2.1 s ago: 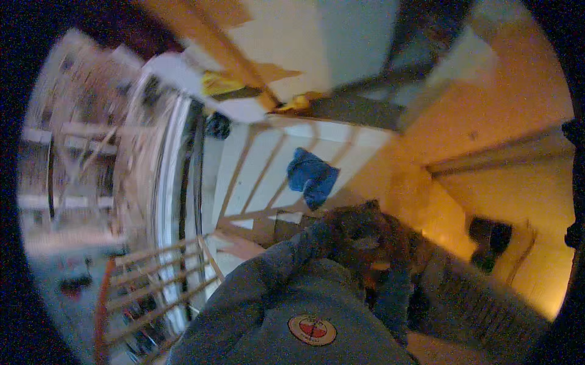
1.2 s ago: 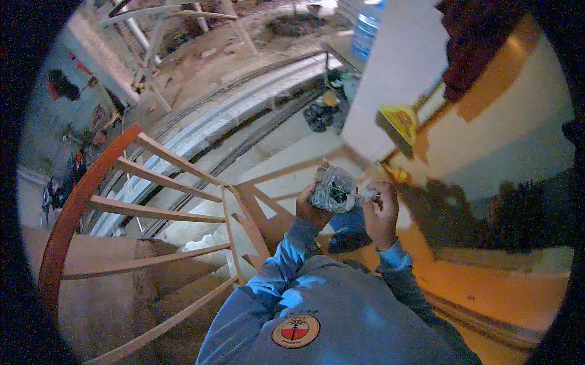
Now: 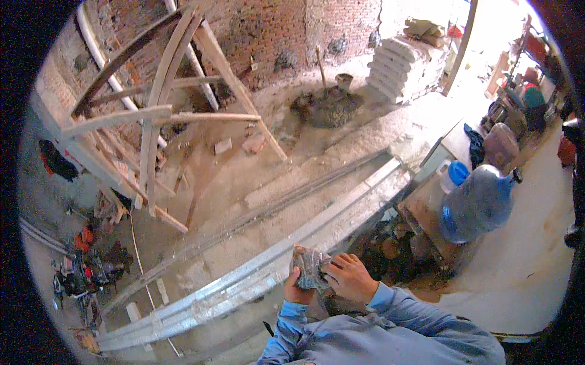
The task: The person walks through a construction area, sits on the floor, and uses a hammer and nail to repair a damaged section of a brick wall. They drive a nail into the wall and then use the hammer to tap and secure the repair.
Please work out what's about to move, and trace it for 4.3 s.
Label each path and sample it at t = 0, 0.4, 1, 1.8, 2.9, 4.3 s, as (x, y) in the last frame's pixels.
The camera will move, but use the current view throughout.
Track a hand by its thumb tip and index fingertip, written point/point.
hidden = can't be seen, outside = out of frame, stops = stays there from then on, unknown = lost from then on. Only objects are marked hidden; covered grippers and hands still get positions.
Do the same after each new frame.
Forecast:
clear plastic bag of nails: (312, 268) (305, 200) (298, 110) (290, 59) (276, 45) (358, 26)
left hand: (296, 269)/(301, 254) (294, 197)/(305, 193) (290, 110)/(301, 112) (282, 64)/(289, 65) (270, 43)/(274, 44) (357, 25)/(359, 27)
right hand: (330, 279)/(325, 269) (321, 207)/(321, 196) (302, 109)/(304, 104) (295, 52)/(295, 50) (297, 33)/(296, 33) (364, 25)/(361, 28)

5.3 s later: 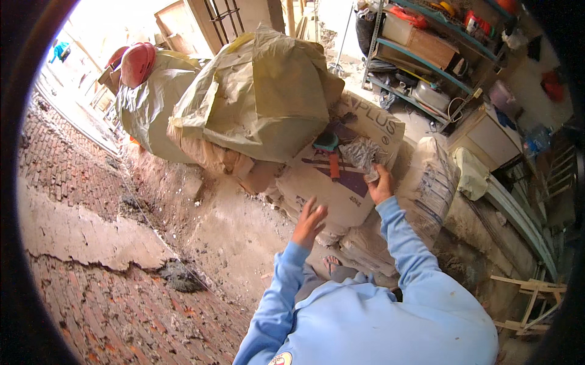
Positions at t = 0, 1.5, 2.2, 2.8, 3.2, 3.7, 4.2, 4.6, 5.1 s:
steel nail: hidden (177, 267) (177, 271) (202, 261) (195, 265) stops
left hand: (317, 210)/(314, 202) (177, 268)/(178, 266) (177, 267)/(178, 268) (203, 258)/(203, 259) (198, 262)/(199, 262) (195, 266)/(195, 265) stops
right hand: (372, 170)/(371, 167) (187, 256)/(192, 257) (186, 232)/(191, 230) (196, 257)/(198, 258) (194, 261)/(195, 262) (191, 264)/(192, 265) stops

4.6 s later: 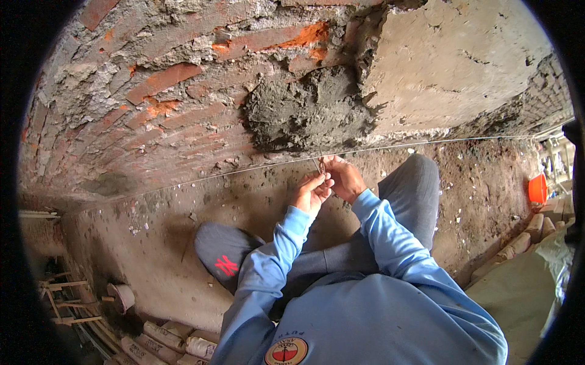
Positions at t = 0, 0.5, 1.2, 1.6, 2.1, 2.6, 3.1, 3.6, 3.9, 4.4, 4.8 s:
steel nail: (316, 166) (319, 166) (319, 165) (318, 166) (318, 164) (316, 165) (310, 168) (279, 200) (275, 200) (275, 194) (308, 182)
steel nail: (321, 162) (322, 163) (322, 160) (322, 162) (322, 161) (322, 163) (321, 167) (287, 196) (283, 196) (284, 191) (294, 183)
left hand: (320, 176)/(322, 173) (318, 174)/(319, 172) (319, 174)/(317, 171) (318, 172)/(316, 171) (319, 171)/(317, 169) (320, 173)/(318, 171) (317, 179)/(313, 177) (288, 208)/(284, 207) (283, 207)/(280, 206) (283, 201)/(282, 200) (314, 192)/(307, 191)
right hand: (328, 161)/(324, 160) (326, 160)/(322, 157) (327, 159)/(321, 156) (327, 159)/(323, 160) (327, 158)/(322, 159) (327, 159)/(323, 159) (327, 161)/(326, 156) (308, 171)/(330, 145) (303, 171)/(327, 145) (308, 175)/(326, 143) (325, 176)/(318, 178)

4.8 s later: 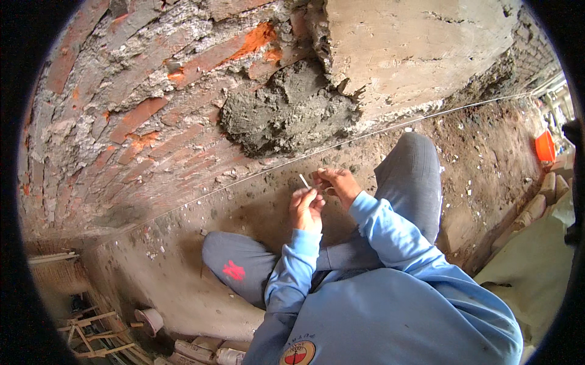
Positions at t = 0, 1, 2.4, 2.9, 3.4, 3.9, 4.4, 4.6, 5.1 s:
steel nail: (304, 182) hidden hidden (309, 162) (306, 161) (308, 160) (306, 158) stops
steel nail: (291, 185) (315, 160) (316, 158) (316, 157) (314, 155) (316, 154) (314, 153) stops
left hand: (312, 191)/(305, 190) (315, 186)/(312, 186) (318, 173)/(318, 173) (319, 168)/(317, 169) (317, 164)/(317, 165) (318, 162)/(318, 163) (317, 160)/(318, 161) stops
right hand: (321, 172)/(314, 175) (319, 158)/(314, 158) (321, 157)/(313, 157) (320, 155)/(313, 154) (319, 153)/(310, 152) (320, 152)/(318, 153) (317, 152)/(314, 151) stops

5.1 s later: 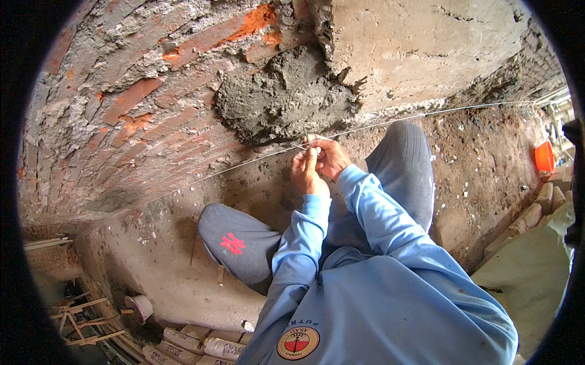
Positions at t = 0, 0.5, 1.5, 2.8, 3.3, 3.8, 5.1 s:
right hand: (313, 142)/(307, 139) (309, 138)/(305, 137) (312, 137)/(309, 140) (310, 134)/(311, 138) (310, 133)/(310, 137) (313, 139)/(309, 141) (325, 157)/(323, 157)

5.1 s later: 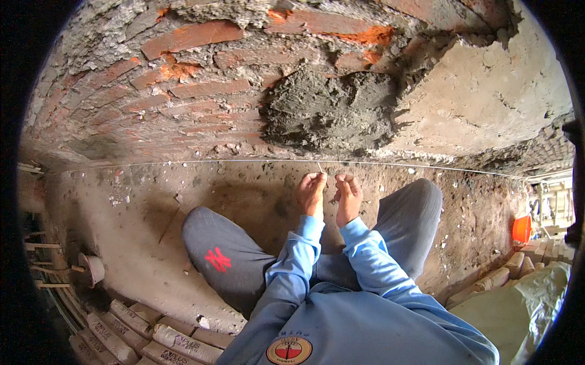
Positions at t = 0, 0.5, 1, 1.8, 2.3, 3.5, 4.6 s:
steel nail: (320, 168) (334, 174) (330, 172) (327, 172) (325, 171) (324, 167) (323, 163)
left hand: (321, 174)/(322, 175) (328, 168)/(334, 168) (324, 166)/(331, 164) (319, 165)/(326, 162) (318, 164)/(323, 164) (316, 162)/(322, 167) (316, 161)/(320, 160)
right hand: (340, 178)/(337, 177) (338, 182)/(335, 186) (333, 180)/(329, 182) (330, 178)/(327, 181) (328, 177)/(325, 181) (327, 175)/(324, 178) (328, 169)/(325, 175)

